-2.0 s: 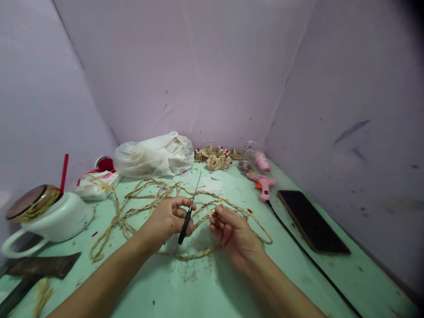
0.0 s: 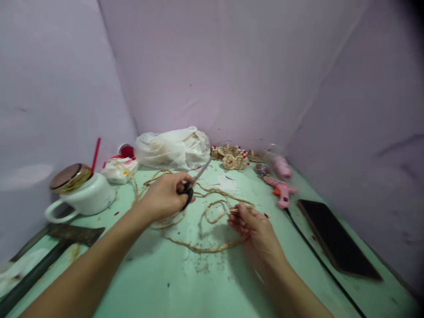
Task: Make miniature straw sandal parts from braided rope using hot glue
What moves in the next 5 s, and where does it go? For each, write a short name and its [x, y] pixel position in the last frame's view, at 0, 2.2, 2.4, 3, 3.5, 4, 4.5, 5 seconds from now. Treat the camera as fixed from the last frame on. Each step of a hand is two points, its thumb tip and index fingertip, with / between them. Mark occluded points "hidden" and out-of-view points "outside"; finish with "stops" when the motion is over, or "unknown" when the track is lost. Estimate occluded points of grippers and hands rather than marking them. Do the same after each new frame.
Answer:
black-handled scissors: [193, 183] [136, 195] [128, 199] stops
long braided straw rope: [182, 210] [174, 199] [182, 196] [177, 197] [174, 198] [168, 200] [157, 213] [157, 215]
left hand: [193, 198]/[194, 186] [135, 189]/[131, 188] [170, 193]/[168, 195] unknown
right hand: [238, 204]/[237, 209] [215, 216]/[216, 231] [209, 218]/[208, 235] [273, 201]/[267, 206] [267, 225]/[260, 225] [250, 208]/[244, 198] [231, 221]/[226, 218] [230, 228]/[225, 217]

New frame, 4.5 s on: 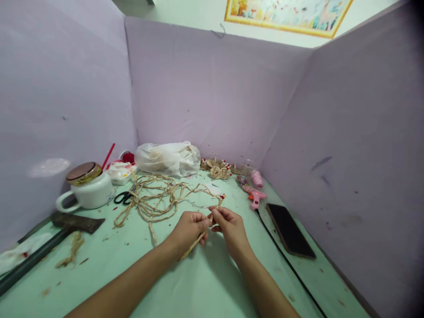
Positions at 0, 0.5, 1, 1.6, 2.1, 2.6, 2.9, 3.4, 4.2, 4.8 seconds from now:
left hand: [217, 220]/[209, 229] [209, 226]/[205, 232] [204, 219]/[205, 226] [207, 224]/[202, 229] [210, 227]/[202, 237] [212, 223]/[205, 235] [211, 226]/[205, 237] [203, 221]/[199, 228] [206, 221]/[200, 230] [203, 223]/[204, 221]
right hand: [211, 207]/[209, 208] [211, 211]/[208, 207] [213, 221]/[203, 213] [215, 207]/[208, 214] [212, 212]/[210, 214] [214, 209]/[214, 212] [215, 209]/[216, 211] [217, 207]/[214, 204] [219, 206]/[217, 206] [213, 224]/[219, 230]

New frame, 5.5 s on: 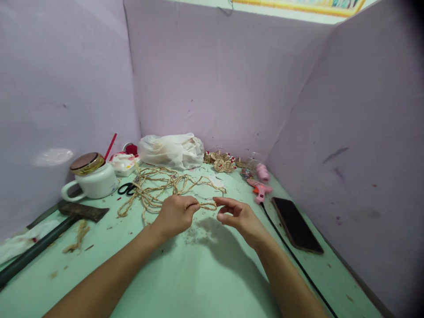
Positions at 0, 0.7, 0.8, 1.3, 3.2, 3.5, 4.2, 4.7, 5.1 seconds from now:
long braided straw rope: [158, 190] [156, 188] [155, 189] [156, 189] [158, 187] [157, 188] [173, 184] stops
miniature woven straw sandal piece: [223, 166] [223, 166] [223, 166] [223, 166] [223, 159] [223, 171] [224, 215] stops
left hand: [198, 206]/[198, 213] [201, 206]/[205, 208] [201, 206]/[206, 201] [202, 209]/[200, 218] [189, 213]/[194, 217] [180, 220]/[186, 224] [209, 226]/[211, 229] [213, 220]/[213, 229] [213, 222]/[213, 231]
right hand: [216, 218]/[213, 201] [222, 203]/[218, 199] [222, 203]/[219, 199] [222, 201]/[219, 199] [229, 155]/[230, 154] unknown

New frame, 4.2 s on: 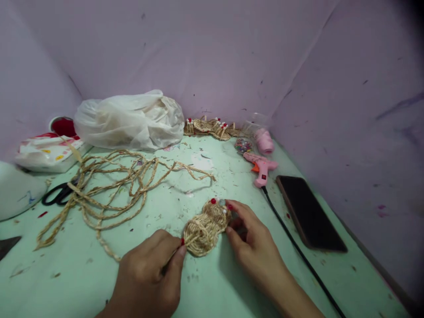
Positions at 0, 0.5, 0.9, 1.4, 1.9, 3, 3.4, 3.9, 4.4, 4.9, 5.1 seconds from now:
long braided straw rope: [114, 190] [116, 190] [116, 189] [117, 190] [116, 189] [115, 191] [115, 191] [90, 191] [85, 196] [89, 202] [92, 204]
miniature woven straw sandal piece: [207, 228] [209, 228] [208, 228] [209, 228] [211, 226] [211, 226] [209, 226] [220, 224] [209, 143] stops
left hand: [183, 249]/[187, 252] [190, 236]/[192, 247] [192, 237]/[192, 249] [190, 237]/[191, 246] [192, 240]/[191, 253] [192, 244]/[194, 251] [187, 240]/[188, 249] [138, 279]/[146, 291] [154, 242]/[164, 246] [180, 245]/[185, 247] [182, 246]/[184, 246]
right hand: [230, 227]/[222, 203] [230, 228]/[221, 205] [227, 226]/[216, 214] [227, 226]/[216, 215] [227, 226]/[222, 212] [225, 225]/[215, 211] [226, 227]/[215, 213] [238, 213]/[237, 209] [221, 140]/[222, 136] [193, 253]/[181, 239] [195, 246]/[184, 243]

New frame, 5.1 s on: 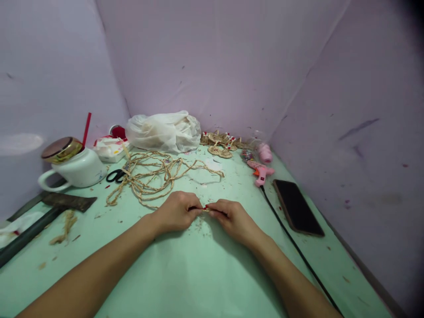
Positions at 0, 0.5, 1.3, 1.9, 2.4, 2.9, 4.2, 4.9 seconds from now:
left hand: [202, 211]/[202, 214] [199, 209]/[198, 213] [200, 209]/[200, 214] [197, 208]/[197, 215] [198, 205]/[200, 212] [199, 210]/[199, 216] [220, 209]/[217, 212] [211, 209]/[208, 211]
right hand: [210, 212]/[202, 211] [210, 210]/[204, 209] [209, 216]/[206, 204] [215, 211]/[210, 210] [218, 207]/[219, 213] [219, 208]/[215, 209] [220, 193]/[221, 196] [262, 183]/[261, 181]

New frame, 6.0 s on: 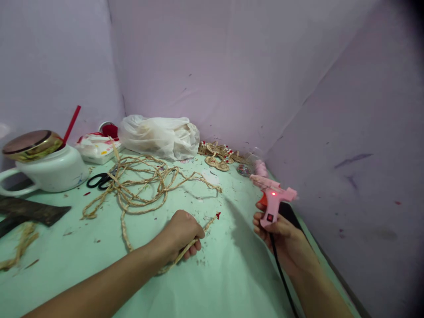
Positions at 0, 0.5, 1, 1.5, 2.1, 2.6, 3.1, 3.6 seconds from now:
pink hot glue gun: [273, 194] [262, 235] [254, 242] [251, 242] [250, 242] [251, 239] [258, 227] [248, 211]
left hand: [201, 238]/[200, 242] [197, 244]/[196, 251] [197, 244]/[196, 252] [197, 246]/[195, 254] [197, 245]/[195, 253] [197, 246]/[196, 254] [200, 238]/[198, 245] [178, 201]/[176, 198]
right hand: [262, 223]/[259, 207] [259, 248]/[250, 246] [259, 251]/[246, 257] [253, 249]/[247, 264] [252, 250]/[248, 269] [258, 248]/[244, 257] [262, 226]/[250, 224] [250, 229]/[239, 211]

